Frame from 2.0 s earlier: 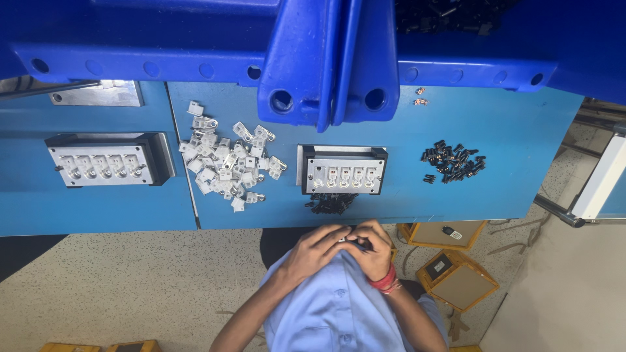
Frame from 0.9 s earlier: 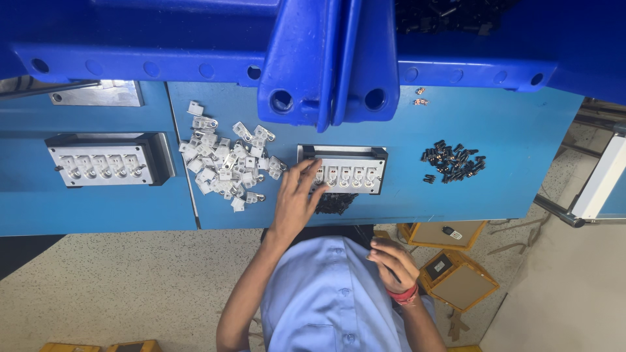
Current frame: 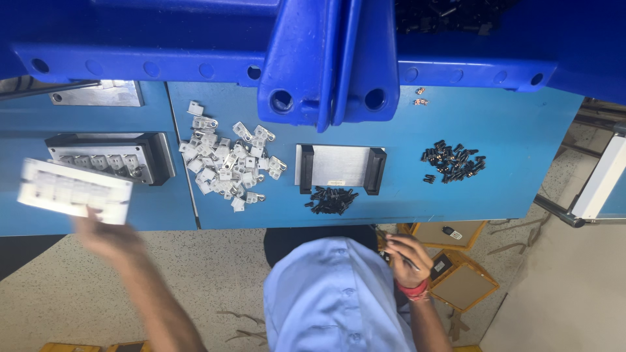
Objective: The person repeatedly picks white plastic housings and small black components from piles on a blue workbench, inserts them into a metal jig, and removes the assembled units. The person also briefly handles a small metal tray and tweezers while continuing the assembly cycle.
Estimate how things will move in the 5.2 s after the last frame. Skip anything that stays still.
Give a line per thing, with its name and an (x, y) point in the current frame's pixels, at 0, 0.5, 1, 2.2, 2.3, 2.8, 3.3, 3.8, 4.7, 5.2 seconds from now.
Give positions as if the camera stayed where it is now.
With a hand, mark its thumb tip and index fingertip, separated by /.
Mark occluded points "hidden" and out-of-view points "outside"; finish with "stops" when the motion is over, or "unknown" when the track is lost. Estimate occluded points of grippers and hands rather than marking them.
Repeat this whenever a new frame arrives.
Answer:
five-slot metal jig plate: (75, 192) (28, 168) stops
black tweezers: (404, 256) (386, 235) (408, 195) (469, 107) stops
bunch of small black components: (335, 200) (335, 200) hidden (370, 243) (369, 243) (351, 243) (341, 241) (346, 232) (365, 251) (351, 261)
small copper contact: hidden hidden hidden (392, 146) (392, 146) (392, 146) (392, 146) (392, 146) (392, 146) (374, 251)
small black component: hidden hidden hidden hidden hidden hidden hidden (353, 236) (393, 188) (393, 188)
left hand: (87, 209)/(80, 192) (24, 189)/(47, 176) (347, 214)/(361, 197) (367, 224)/(381, 235) (371, 226)/(385, 230) (357, 235)/(367, 239) (353, 231)/(363, 233) (360, 228)/(364, 223) (386, 249)/(386, 240) (373, 262)/(373, 253)
right hand: (386, 247)/(390, 243) (378, 226)/(378, 220) (404, 195)/(407, 188) (401, 164)/(410, 144) (391, 160)/(399, 148) (380, 247)/(386, 234) (353, 244)/(359, 234) (362, 241)/(370, 230) (391, 159)/(396, 145) (384, 252)/(379, 250)

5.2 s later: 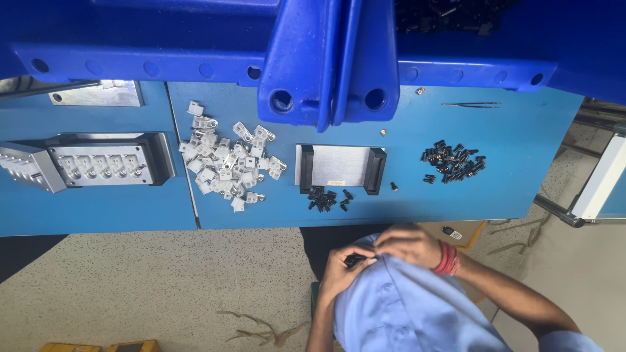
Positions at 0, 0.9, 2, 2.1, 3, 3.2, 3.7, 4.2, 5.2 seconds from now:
bunch of small black components: (353, 260) (342, 246) (364, 234) (364, 234) (377, 227) (370, 232) (374, 233) (365, 227) (368, 228)
small copper contact: (420, 91) (420, 91) (420, 91) (420, 91) (420, 91) (420, 91) (427, 124) hidden hidden
small black component: hidden (357, 246) (390, 197) stops
small black component: hidden hidden hidden hidden hidden hidden hidden (387, 231) (406, 165)
left hand: (374, 261)/(375, 253) (361, 253)/(358, 240) (381, 229)/(382, 224) (382, 232)/(384, 227) (386, 219)/(393, 217) (384, 227)/(388, 220) (393, 240)/(392, 232) (385, 235)/(387, 225) (388, 227)/(387, 219)
right hand: (386, 252)/(381, 249) (374, 260)/(363, 252) (437, 88)/(441, 84) (448, 124)/(446, 122) (410, 200)/(409, 180) (428, 122)/(432, 107) (426, 130)/(429, 124) (388, 240)/(394, 228) (411, 154)/(425, 137)

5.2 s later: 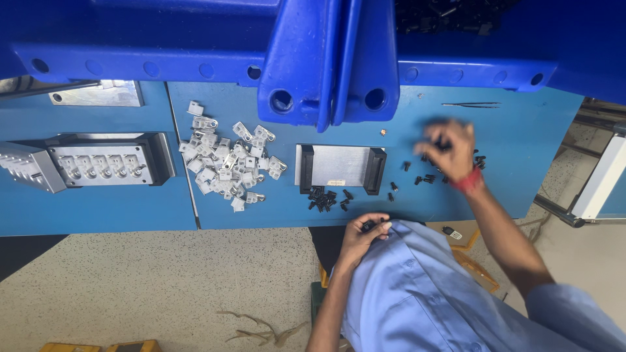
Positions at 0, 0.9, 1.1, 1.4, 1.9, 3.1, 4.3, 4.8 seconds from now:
bunch of small black components: (368, 227) (376, 226) (381, 225) (376, 228) (375, 235) (379, 228) (373, 235) (383, 224)
left hand: (387, 225)/(387, 218) (395, 231)/(399, 225) (401, 232)/(404, 223) (377, 216)/(387, 213) (383, 226)/(394, 220) (385, 220)/(392, 217) (392, 248)/(395, 237) (398, 226)/(399, 215)
right hand: (411, 152)/(424, 135) (396, 237)/(404, 228) (400, 243)/(402, 226) (419, 163)/(432, 147) (422, 204)/(409, 202) (404, 204)/(416, 191) (395, 249)/(398, 240) (407, 218)/(407, 203)

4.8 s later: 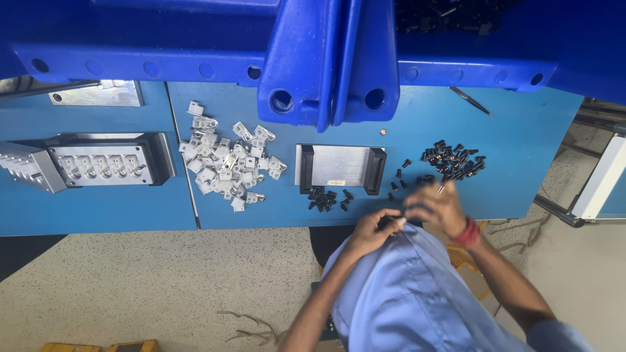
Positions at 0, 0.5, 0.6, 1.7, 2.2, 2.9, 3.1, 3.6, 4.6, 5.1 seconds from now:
bunch of small black components: (383, 223) (374, 227) (373, 227) hidden hidden (377, 242) (369, 237) (362, 240) (370, 233) (364, 230)
left hand: (399, 225)/(400, 214) (388, 224)/(394, 220) (386, 224)/(394, 220) (395, 244)/(396, 244) (407, 240)/(411, 242) (394, 242)/(396, 232) (381, 233)/(385, 232) (377, 241)/(384, 236) (384, 229)/(388, 221) (381, 229)/(385, 224)
right hand: (408, 217)/(408, 202) (425, 75)/(429, 76) (431, 104)/(433, 106) (400, 250)/(404, 238) (407, 244)/(408, 232) (392, 111)/(397, 104) (403, 189)/(402, 184) (382, 247)/(386, 234) (404, 111)/(408, 98) (394, 228)/(396, 215)

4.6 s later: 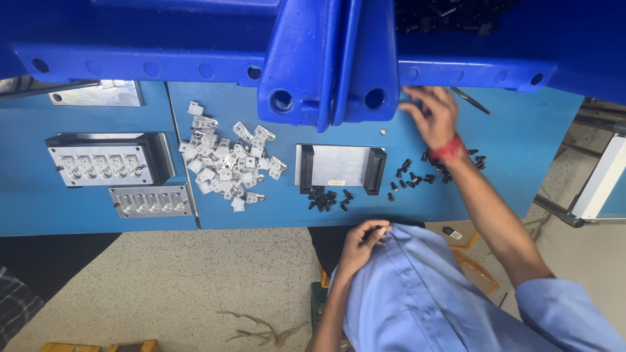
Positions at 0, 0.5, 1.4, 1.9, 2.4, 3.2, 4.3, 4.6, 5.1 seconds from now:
bunch of small black components: (369, 234) (364, 231) (369, 233) (372, 234) (371, 236) (376, 236) (360, 246) (363, 232) (368, 230)
left hand: (383, 230)/(387, 222) (380, 230)/(384, 225) (411, 235)/(403, 235) (383, 229)/(386, 218) (388, 235)/(393, 231) (396, 241)/(398, 240) (374, 239)/(376, 234) (377, 231)/(379, 229) (381, 232)/(376, 226)
right hand: (404, 112)/(408, 99) (393, 229)/(395, 216) (407, 243)/(405, 230) (414, 110)/(416, 101) (401, 234)/(402, 227) (398, 250)/(405, 238) (413, 115)/(415, 109) (387, 236)/(385, 229) (382, 232)/(382, 218)

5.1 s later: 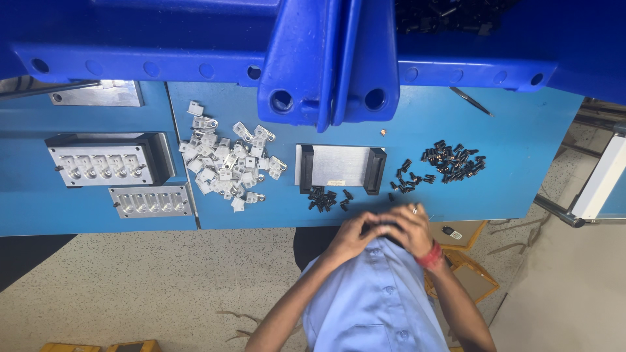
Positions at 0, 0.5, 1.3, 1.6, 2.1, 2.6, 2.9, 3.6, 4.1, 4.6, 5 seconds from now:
bunch of small black components: (368, 228) (353, 230) (366, 224) (372, 228) (353, 225) (351, 226) (353, 221) (376, 232) hidden hidden hidden
left hand: (380, 230)/(376, 224) (367, 230)/(368, 224) (385, 233)/(384, 220) (390, 247)/(389, 225) (359, 216)/(366, 209) (361, 223)/(363, 212) (371, 220)/(373, 211) (393, 234)/(393, 228) (364, 222)/(370, 213) (374, 227)/(380, 218) (386, 237)/(389, 234)
right hand: (382, 230)/(382, 216) (408, 97)/(414, 89) (394, 232)/(396, 224) (393, 246)/(391, 234) (394, 168)/(392, 157) (387, 144)/(390, 135) (400, 178)/(400, 172) (399, 241)/(402, 230) (394, 188)/(394, 174) (394, 216)/(391, 209) (393, 237)/(393, 229)

